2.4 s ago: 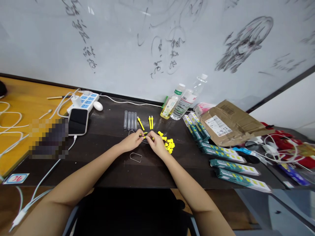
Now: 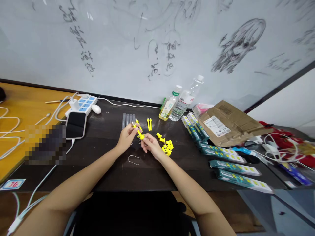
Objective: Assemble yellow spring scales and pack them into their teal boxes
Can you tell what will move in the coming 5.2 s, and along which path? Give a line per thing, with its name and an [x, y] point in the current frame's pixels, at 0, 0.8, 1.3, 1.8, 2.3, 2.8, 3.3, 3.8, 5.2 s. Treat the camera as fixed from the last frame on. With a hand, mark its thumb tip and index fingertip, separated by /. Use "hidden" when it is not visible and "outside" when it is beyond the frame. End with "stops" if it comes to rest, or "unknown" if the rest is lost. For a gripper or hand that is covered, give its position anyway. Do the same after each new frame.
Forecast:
yellow scale rod with disc and hook: [139, 133] [137, 137] [134, 131] [135, 135] [138, 138] [137, 138] [137, 139] [137, 140] [135, 136]
small metal spring: [134, 125] [135, 125] [138, 125] [141, 131] [143, 135] [144, 134] [144, 135] [142, 136] [135, 125]
yellow plastic adjuster stem: hidden hidden hidden [163, 140] [150, 135] [149, 135] [149, 137] [149, 138] [143, 145]
left hand: [138, 128]/[139, 125] [138, 128]/[140, 123] [137, 128]/[141, 126] [141, 134]/[143, 131] [143, 138]/[145, 135] [141, 136]/[145, 135] [144, 138]/[145, 137] [144, 139]/[145, 139] [135, 124]/[136, 122]
right hand: [144, 137]/[144, 139] [138, 144]/[140, 144] [152, 144]/[152, 144] [168, 150]/[166, 150] [150, 135]/[152, 136] [148, 136]/[150, 137] [147, 137]/[149, 138] [147, 138]/[149, 139] [136, 148]/[136, 147]

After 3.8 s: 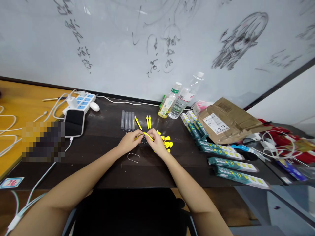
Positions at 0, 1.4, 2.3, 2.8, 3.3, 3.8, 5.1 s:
small metal spring: [141, 134] [134, 123] [135, 123] [137, 124] [135, 125] [139, 129] [138, 132]
yellow plastic adjuster stem: [148, 136] [143, 143] [143, 143] [145, 142] [144, 144] [145, 142] [147, 141]
left hand: [143, 137]/[144, 137] [134, 121]/[135, 120] [135, 122]/[135, 120] [137, 124]/[137, 122] [137, 124]/[134, 122] [141, 129]/[139, 126] [142, 129]/[138, 126]
right hand: [146, 136]/[148, 137] [135, 146]/[135, 145] [136, 146]/[135, 144] [138, 142]/[136, 142] [137, 147]/[135, 146] [137, 144]/[137, 146] [140, 141]/[140, 144]

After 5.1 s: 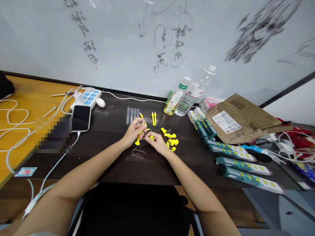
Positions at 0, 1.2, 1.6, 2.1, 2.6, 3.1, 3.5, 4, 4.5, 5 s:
yellow scale rod with disc and hook: [139, 138] [139, 132] [136, 130] [136, 130] [136, 130] [139, 132] hidden hidden hidden hidden
small metal spring: [143, 128] [137, 121] [135, 119] [134, 119] [134, 119] [147, 128] stops
yellow plastic adjuster stem: [152, 138] [146, 141] [147, 143] [147, 144] [147, 143] [154, 132] [152, 132] stops
left hand: [147, 125]/[144, 122] [142, 120]/[138, 118] [139, 117]/[135, 115] [138, 116]/[134, 116] [138, 116]/[134, 116] [146, 127]/[149, 128] [148, 130]/[148, 135] [148, 131]/[146, 132] stops
right hand: [145, 138]/[145, 141] [138, 146]/[139, 142] [138, 145]/[138, 147] [138, 146]/[140, 148] [139, 146]/[140, 148] [154, 130]/[154, 132] [153, 131]/[152, 131] [152, 132]/[151, 132] stops

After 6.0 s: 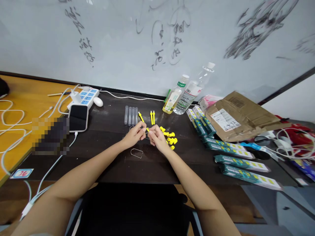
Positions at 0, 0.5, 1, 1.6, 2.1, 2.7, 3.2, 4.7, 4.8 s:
right hand: [150, 132]/[151, 132] [149, 133]/[151, 133] [151, 130]/[152, 134] [151, 130]/[153, 135] [150, 131]/[151, 136] [150, 132]/[151, 135] [151, 133]/[152, 136] [154, 130]/[152, 126] [154, 129]/[153, 125]

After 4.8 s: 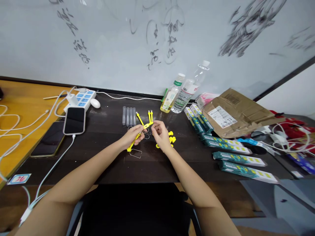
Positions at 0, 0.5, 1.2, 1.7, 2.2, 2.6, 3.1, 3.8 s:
yellow scale rod with disc and hook: [134, 141] [133, 135] [127, 136] [125, 138] [124, 135] [126, 135] [136, 135] [136, 136]
yellow plastic adjuster stem: [148, 125] [130, 116] [126, 111] [126, 114] [129, 113] [133, 116] [148, 129] [148, 127]
clear plastic tube: [134, 116] [134, 116] [134, 116] [134, 116] [134, 115] [138, 116] [164, 116] [162, 116]
left hand: [144, 126]/[145, 131] [137, 118]/[138, 120] [130, 114]/[128, 122] [128, 117]/[130, 122] [129, 116]/[132, 121] [132, 118]/[131, 124] [144, 131]/[140, 138] [144, 130]/[142, 136]
right hand: [152, 129]/[151, 125] [132, 146]/[133, 145] [138, 140]/[135, 139] [140, 133]/[138, 134] [130, 119]/[135, 117] [137, 120]/[141, 116] [160, 119]/[160, 115] [153, 123]/[154, 120]

